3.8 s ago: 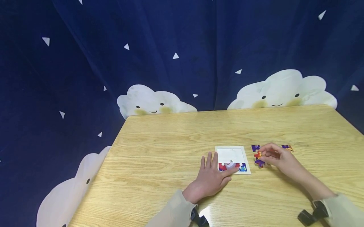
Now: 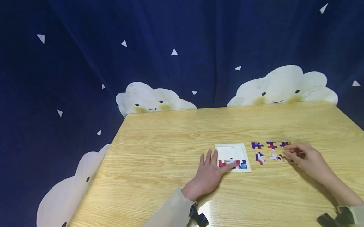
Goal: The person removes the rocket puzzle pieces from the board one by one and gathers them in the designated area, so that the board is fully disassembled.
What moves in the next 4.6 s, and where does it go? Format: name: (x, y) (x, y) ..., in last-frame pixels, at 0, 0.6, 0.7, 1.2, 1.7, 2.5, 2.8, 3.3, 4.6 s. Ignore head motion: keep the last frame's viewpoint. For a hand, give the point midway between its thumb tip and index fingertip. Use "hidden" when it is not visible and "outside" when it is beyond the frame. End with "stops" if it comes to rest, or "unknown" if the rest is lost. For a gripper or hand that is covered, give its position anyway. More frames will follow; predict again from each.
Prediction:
left hand: (231, 165) (224, 161) stops
right hand: (286, 152) (256, 159) (251, 160) (233, 161) (228, 164) stops

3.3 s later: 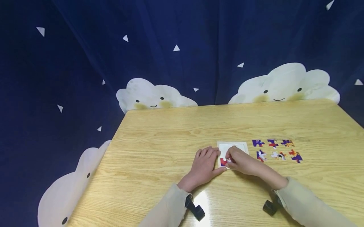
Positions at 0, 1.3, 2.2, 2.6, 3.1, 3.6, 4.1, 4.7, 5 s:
red corner puzzle piece: (224, 162) (224, 162) (225, 162) (225, 162) (225, 163) (227, 161) (234, 164) (246, 171) (253, 173)
right hand: (228, 162) (229, 162) (228, 162) (230, 162) (230, 162) (232, 161) (238, 164) (250, 169) (258, 171)

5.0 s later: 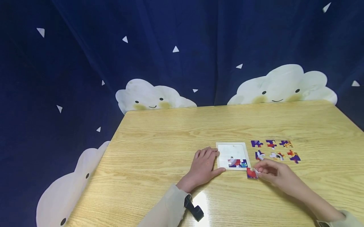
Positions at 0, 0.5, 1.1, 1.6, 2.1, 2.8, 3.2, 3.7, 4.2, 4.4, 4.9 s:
red corner puzzle piece: (252, 173) (263, 174) stops
right hand: (256, 171) (267, 171) (269, 171) (270, 171) (269, 171) (269, 169) (261, 165) (247, 162) (238, 160) (235, 160) (233, 161)

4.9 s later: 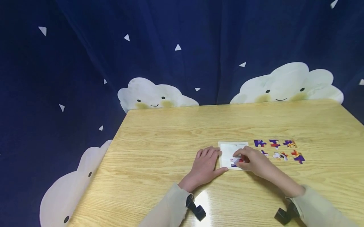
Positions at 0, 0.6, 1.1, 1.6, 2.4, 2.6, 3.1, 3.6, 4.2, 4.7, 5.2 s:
white and purple puzzle piece: (235, 162) (235, 162) (235, 162) (235, 162) (235, 161) (236, 161) (240, 162) (250, 164) (265, 166) (279, 168) (288, 170)
right hand: (235, 161) (236, 160) (236, 161) (238, 161) (238, 159) (238, 158) (243, 159) (254, 161) (268, 162) (282, 164) (289, 166)

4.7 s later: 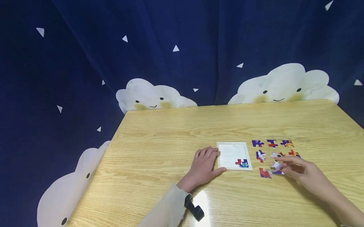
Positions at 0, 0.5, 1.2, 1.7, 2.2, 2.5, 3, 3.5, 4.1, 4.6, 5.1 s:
white and purple puzzle piece: (277, 168) (285, 169) (285, 170) stops
right hand: (280, 164) (287, 166) (287, 168) (285, 166) (284, 167) (282, 165) (267, 163) (253, 162) (241, 161) stops

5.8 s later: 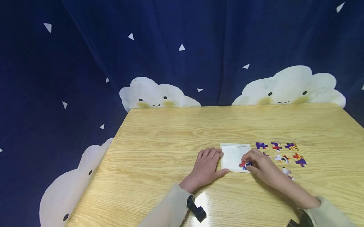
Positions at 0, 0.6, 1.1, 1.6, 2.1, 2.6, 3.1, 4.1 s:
blue and red puzzle piece: (245, 165) (245, 164) (247, 165) (258, 168) (274, 170) (286, 172) (298, 174) (306, 174)
right hand: (245, 164) (245, 161) (248, 160) (258, 164) (274, 166) (287, 168) (298, 170) (305, 171)

